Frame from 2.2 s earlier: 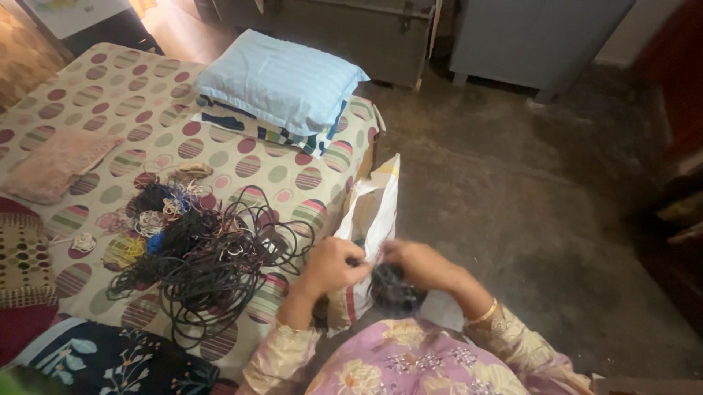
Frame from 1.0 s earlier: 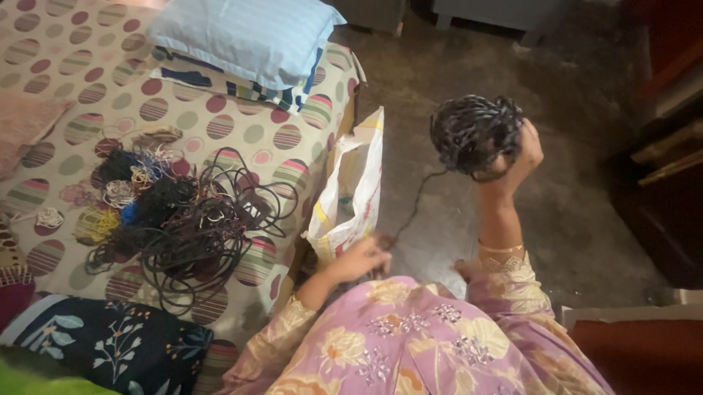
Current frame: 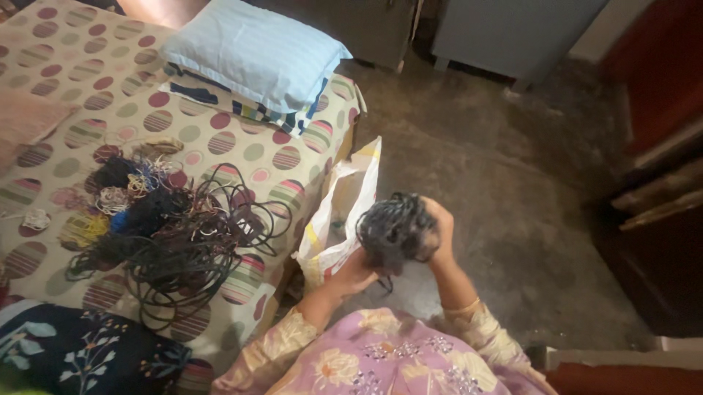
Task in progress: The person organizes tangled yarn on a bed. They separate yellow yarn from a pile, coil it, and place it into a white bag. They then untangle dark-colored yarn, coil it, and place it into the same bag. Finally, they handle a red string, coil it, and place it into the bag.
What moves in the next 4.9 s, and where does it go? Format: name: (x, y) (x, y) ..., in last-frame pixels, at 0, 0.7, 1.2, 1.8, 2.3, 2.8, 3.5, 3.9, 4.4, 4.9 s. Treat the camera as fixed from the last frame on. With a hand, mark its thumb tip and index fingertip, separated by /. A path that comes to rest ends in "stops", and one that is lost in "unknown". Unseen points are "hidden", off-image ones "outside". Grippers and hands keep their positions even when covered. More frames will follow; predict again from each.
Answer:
dark yarn ball: (393, 230) (407, 214) (372, 254) (352, 249) (310, 238) (330, 236) hidden hidden hidden hidden
white sack with yellow stripe: (339, 214) (339, 214) (339, 214) (339, 214) (339, 214) (343, 170) (331, 200) (321, 200) (327, 212) (348, 211)
tangled black cable: (185, 269) (185, 269) (185, 269) (185, 269) (185, 269) (185, 269) (185, 269) (185, 269) (185, 269) (168, 266)
left hand: (394, 266)/(399, 249) (372, 246)/(360, 242) (369, 228)/(363, 210) (343, 250)/(343, 234) (294, 231)/(309, 228) (335, 231)/(321, 229) (339, 272)/(335, 262) (305, 270)/(302, 262) (213, 276)/(208, 263) (221, 289)/(210, 271)
right hand: (409, 226)/(413, 204) (415, 213)/(416, 208) (377, 243)/(377, 226) (364, 256)/(368, 251) (351, 245)/(353, 241) (375, 253)/(379, 225) (362, 261)/(363, 230) (330, 268)/(322, 246) (288, 255)/(280, 247) (253, 231)/(255, 218)

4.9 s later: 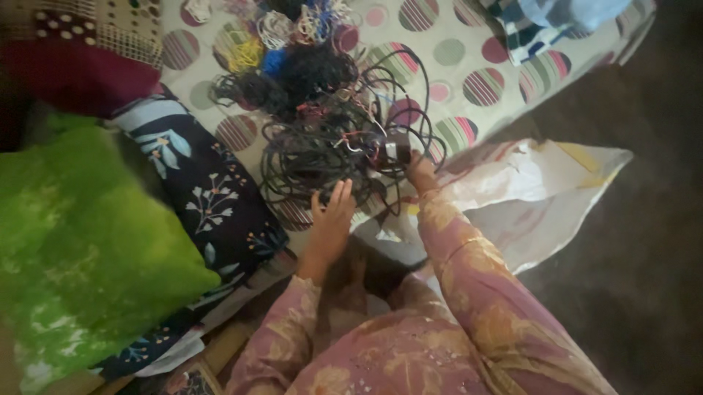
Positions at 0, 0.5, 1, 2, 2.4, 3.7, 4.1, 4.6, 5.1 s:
brown square switch plate: (391, 151) (443, 173) (515, 222) (516, 234) hidden hidden hidden hidden hidden
tangled black cable: (316, 162) (316, 172) (321, 180) (302, 160) (280, 172) (278, 165) (296, 169) stops
red and white string: (343, 132) (343, 132) (343, 132) (343, 132) (343, 132) (376, 133) (496, 178) (427, 204) (375, 162)
left hand: (350, 218)/(352, 195) (350, 223)/(347, 190) (363, 205)/(352, 166) (316, 190)/(316, 185) (295, 219)/(292, 204) (361, 173)/(343, 138) (332, 143)/(318, 139) (445, 192)/(442, 195) (289, 121)/(312, 135)
right hand: (398, 161)/(407, 148) (454, 185)/(457, 186) (550, 240)/(544, 238) (562, 237)/(559, 240) (404, 214)/(402, 194) (401, 157)/(392, 142) (510, 162)/(508, 155) (450, 186)/(453, 166) (397, 215)/(399, 181)

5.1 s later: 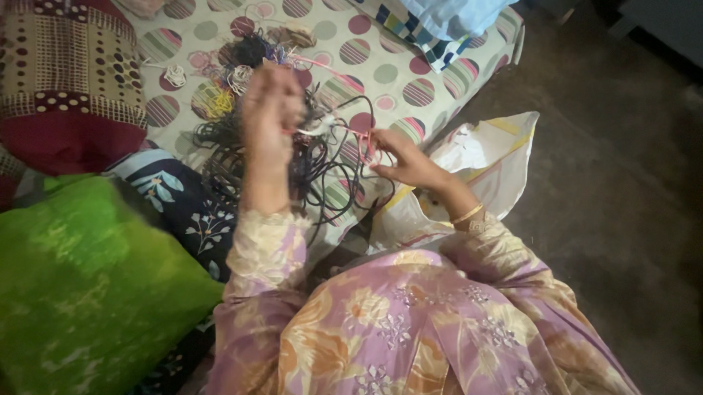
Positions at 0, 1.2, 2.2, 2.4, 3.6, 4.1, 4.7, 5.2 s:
red and white string: (346, 126) (594, 178) outside outside outside (673, 291) outside outside
left hand: (273, 77)/(291, 93) (498, 193)/(500, 173) (554, 229)/(559, 223) (556, 238)/(564, 232) (546, 224)/(550, 225) (508, 184)/(504, 191) (547, 238)/(541, 238) (566, 269)/(559, 278)
right hand: (375, 166)/(369, 137) (562, 145)/(531, 147) (566, 221)/(554, 228) (580, 265)/(558, 285) (574, 251)/(587, 259) (598, 280)/(602, 287) (635, 230)/(635, 218) outside/(676, 282)

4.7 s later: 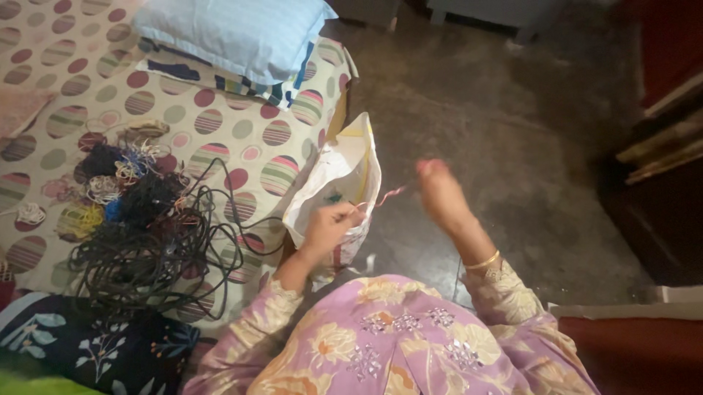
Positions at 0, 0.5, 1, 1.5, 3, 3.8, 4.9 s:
tangled black cable: (143, 263) (143, 263) (143, 263) (143, 263) (143, 263) (143, 263) (130, 301)
red and white string: (393, 193) (416, 199) (402, 190) (411, 202) (380, 215) (331, 227) hidden
left hand: (361, 215)/(361, 217) (398, 232)/(402, 242) (368, 206)/(378, 196) (386, 218)/(397, 206) (359, 221)/(379, 201) (340, 232)/(329, 217) (246, 250)/(234, 245)
right hand: (423, 176)/(420, 167) (436, 198)/(408, 207) (415, 180)/(419, 180) (426, 193)/(390, 196) (393, 195)/(375, 225) (359, 245)/(357, 245) (292, 226)/(280, 221)

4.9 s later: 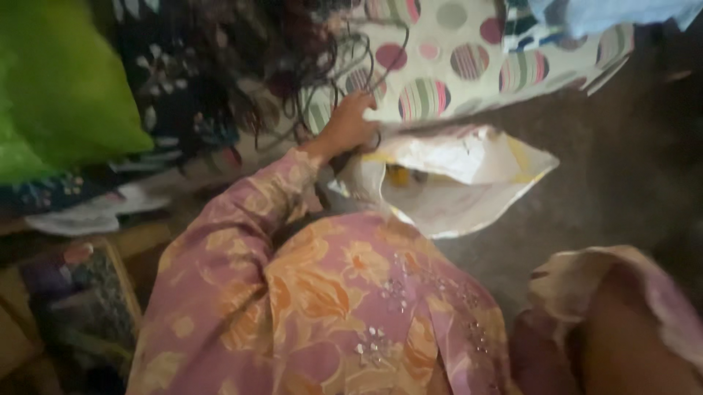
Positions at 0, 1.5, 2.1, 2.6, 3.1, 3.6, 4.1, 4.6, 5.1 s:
tangled black cable: (280, 71) outside stops
pinkish-red string: hidden outside (401, 9) (426, 28) outside (406, 6) (399, 27) (429, 49) (448, 72)
left hand: (374, 122)/(371, 107) outside outside (427, 56)/(419, 39) outside outside outside/(419, 13) (405, 46)/(416, 46) (416, 88)/(421, 97)
right hand: (491, 222)/(476, 193) (412, 30)/outside (550, 107)/(536, 124) (413, 45)/(429, 32) (480, 8)/outside (414, 29)/(414, 31) (402, 47)/(383, 69) (461, 41)/(461, 30) (467, 52)/(426, 71)

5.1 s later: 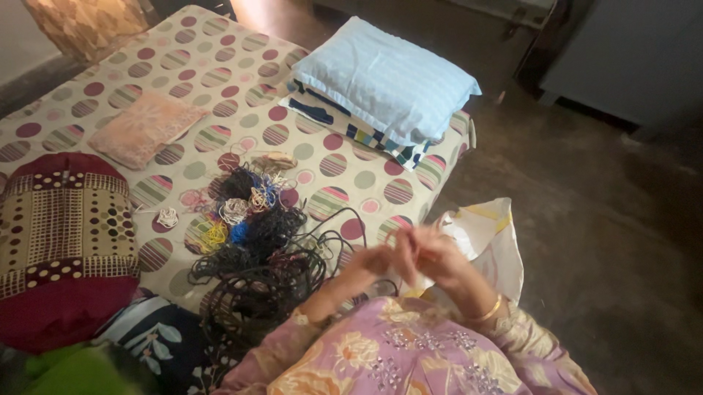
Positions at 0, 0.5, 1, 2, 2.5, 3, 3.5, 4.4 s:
pinkish-red string: (409, 241) (384, 233) (404, 240) (394, 240) (417, 211) (408, 224) (430, 229) (467, 272)
left hand: (394, 259)/(402, 260) (369, 244)/(362, 238) (384, 239)/(379, 213) (386, 244)/(392, 246) (378, 245)/(378, 239) (395, 245)/(402, 230) (400, 247)/(395, 244) (483, 295)/(485, 268)
right hand: (416, 234)/(404, 260) (397, 225)/(402, 219) (410, 233)/(396, 259) (399, 234)/(381, 250) (400, 224)/(403, 220) (409, 235)/(394, 236) (409, 237)/(409, 216) (471, 276)/(460, 287)

